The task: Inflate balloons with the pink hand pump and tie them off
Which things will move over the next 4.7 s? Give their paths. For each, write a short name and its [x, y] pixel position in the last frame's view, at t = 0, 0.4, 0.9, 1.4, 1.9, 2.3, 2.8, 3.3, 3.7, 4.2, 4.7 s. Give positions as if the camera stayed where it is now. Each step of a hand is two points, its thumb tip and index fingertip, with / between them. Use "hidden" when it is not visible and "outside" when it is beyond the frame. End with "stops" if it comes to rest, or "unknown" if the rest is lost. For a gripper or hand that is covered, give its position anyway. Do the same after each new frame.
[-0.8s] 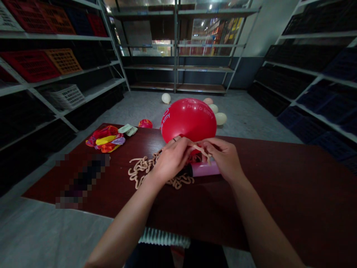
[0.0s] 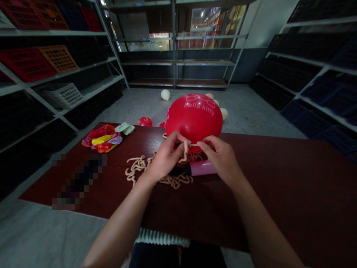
red Hello Kitty balloon: [194, 118] [198, 120] [198, 122] [197, 122] [198, 123] [193, 119] [194, 119] [198, 121] [205, 122] [200, 122] [199, 120]
short tan string: [186, 148] [194, 151] [187, 148] [192, 151] [185, 140] [199, 142] [200, 142] [193, 142] [190, 141] [186, 139] [195, 146]
left hand: [188, 143]/[186, 144] [194, 147]/[194, 148] [192, 145]/[196, 142] [193, 147]/[196, 145] [179, 134]/[187, 148] [193, 149]/[200, 140] [196, 149]/[198, 141] [190, 145]/[192, 142] [189, 142]/[191, 147] [192, 142]/[182, 137] [199, 151]/[201, 144]
right hand: [197, 143]/[198, 146] [194, 146]/[191, 145] [184, 155]/[184, 151] [186, 154]/[186, 148] [190, 148]/[188, 145] [197, 143]/[196, 142] [198, 144]/[197, 144] [196, 147]/[191, 143] [194, 148]/[190, 143] [193, 146]/[191, 143] [201, 142]/[198, 143]

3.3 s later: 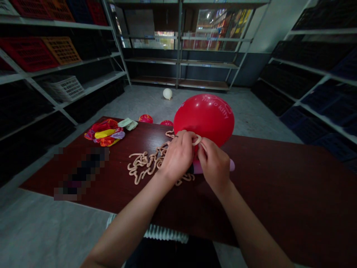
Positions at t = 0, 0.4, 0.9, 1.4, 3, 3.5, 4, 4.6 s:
red Hello Kitty balloon: [204, 119] [212, 121] [208, 121] [212, 118] [210, 120] [215, 113] [216, 109] [213, 114]
short tan string: [198, 140] [195, 139] [191, 137] [201, 143] [199, 141] [193, 140] [191, 137] [187, 140]
left hand: [194, 142]/[196, 140] [194, 140]/[196, 144] [198, 139]/[187, 134] [205, 148]/[206, 141] [201, 146]/[203, 140] [190, 135]/[190, 136] [196, 139]/[191, 130] [186, 132]/[181, 122]
right hand: [201, 145]/[196, 141] [198, 145]/[194, 141] [198, 143]/[196, 141] [207, 140]/[203, 141] [206, 142]/[198, 142] [201, 146]/[199, 149] [201, 146]/[199, 148] [194, 148]/[192, 152]

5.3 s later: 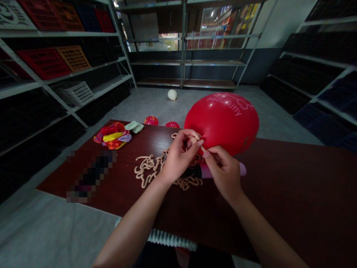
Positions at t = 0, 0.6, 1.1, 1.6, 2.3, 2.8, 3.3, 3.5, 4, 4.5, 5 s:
red Hello Kitty balloon: [221, 123] [215, 125] [207, 125] [210, 120] hidden [246, 66] [207, 113] stops
short tan string: [197, 144] [186, 146] [185, 145] [183, 144] [219, 137] [232, 58] hidden hidden hidden hidden hidden
pink hand pump: [207, 171] [207, 171] [207, 171] [207, 171] [207, 171] [207, 171] [207, 171] [207, 173] [210, 176] [209, 173] [216, 164]
red balloon with gold print: hidden hidden hidden hidden hidden hidden hidden hidden [101, 137] [141, 122] [194, 146]
left hand: [202, 140]/[198, 137] [176, 127]/[183, 136] [174, 126]/[180, 135] [171, 127]/[175, 134] [219, 123]/[224, 119] [214, 120]/[211, 117] unknown
right hand: [204, 153]/[204, 158] [195, 159]/[192, 160] [196, 157]/[193, 161] [196, 156]/[192, 158] [224, 145]/[218, 141] [214, 144]/[209, 145] [199, 161]/[199, 161] [199, 175]/[197, 163] [200, 175]/[197, 162] [205, 147]/[197, 153] [219, 139]/[202, 144]

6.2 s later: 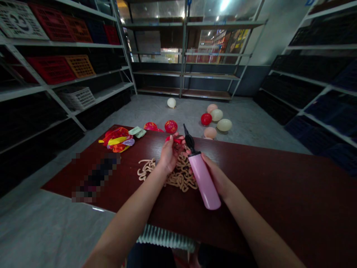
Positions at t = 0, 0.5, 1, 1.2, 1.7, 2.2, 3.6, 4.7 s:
pink hand pump: [202, 176] [204, 181] [205, 183] [205, 181] [208, 181] [207, 182] [196, 164] [190, 157]
red balloon with gold print: [177, 141] [167, 132] [167, 136] [171, 137] [175, 138] [174, 141] [118, 135] [133, 144]
left hand: [174, 136]/[179, 134] [165, 133]/[167, 127] [172, 133]/[174, 127] [178, 135]/[179, 129] [183, 137]/[187, 134] [182, 137]/[194, 140] [141, 130]/[148, 131] [156, 136]/[160, 145]
right hand: [200, 153]/[188, 161] [196, 158]/[185, 161] [194, 159]/[183, 164] [195, 158]/[184, 163] [197, 156]/[185, 161] [197, 156]/[186, 163] [204, 176]/[196, 160] [198, 165]/[202, 157]

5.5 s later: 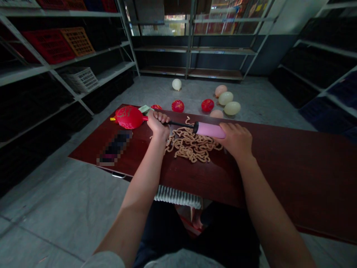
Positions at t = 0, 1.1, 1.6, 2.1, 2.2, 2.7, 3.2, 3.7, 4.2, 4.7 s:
pink hand pump: [208, 130] [197, 133] [199, 131] [217, 128] [218, 128] [214, 133] [200, 135] [197, 133] [211, 132] [217, 131]
red balloon with gold print: [129, 118] [144, 118] [139, 115] [125, 116] [125, 113] [138, 117] [148, 117] [143, 117] [131, 114] [137, 118]
left hand: [153, 109]/[155, 118] [169, 113]/[170, 124] [164, 110]/[165, 120] [150, 104]/[153, 117] [151, 103]/[154, 118] [160, 107]/[162, 121] [172, 111]/[175, 125] [162, 108]/[170, 123] [147, 104]/[159, 119] [147, 106]/[158, 113]
right hand: [216, 135]/[221, 127] [203, 141]/[210, 135] [203, 137]/[211, 130] [222, 132]/[227, 125] [224, 132]/[228, 125] [219, 139]/[227, 134] [204, 142]/[212, 136] [201, 140]/[210, 135] [216, 136]/[222, 130] [222, 136]/[228, 131]

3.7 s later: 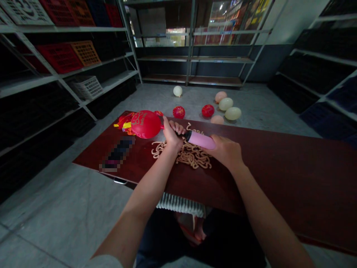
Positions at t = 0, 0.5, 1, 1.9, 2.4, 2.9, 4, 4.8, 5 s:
pink hand pump: [199, 139] [211, 138] [218, 138] [197, 141] [206, 139] [211, 140] [206, 139] [212, 144] [205, 146]
red balloon with gold print: [146, 124] [135, 122] [141, 125] [146, 120] [131, 125] [131, 127] [132, 127] [126, 126] [140, 123]
left hand: [164, 115]/[172, 130] [150, 112]/[161, 126] [150, 113]/[160, 120] [165, 119]/[170, 127] [149, 117]/[157, 126] [148, 119]/[155, 127] [151, 121]/[158, 128] [148, 118]/[158, 128] [159, 119]/[167, 131]
right hand: [203, 146]/[211, 141] [217, 142]/[223, 136] [223, 142]/[228, 137] [201, 147]/[209, 141] [213, 144]/[219, 137] [215, 146]/[222, 141] [215, 142]/[220, 135] [214, 150]/[223, 145] [209, 154]/[215, 146]

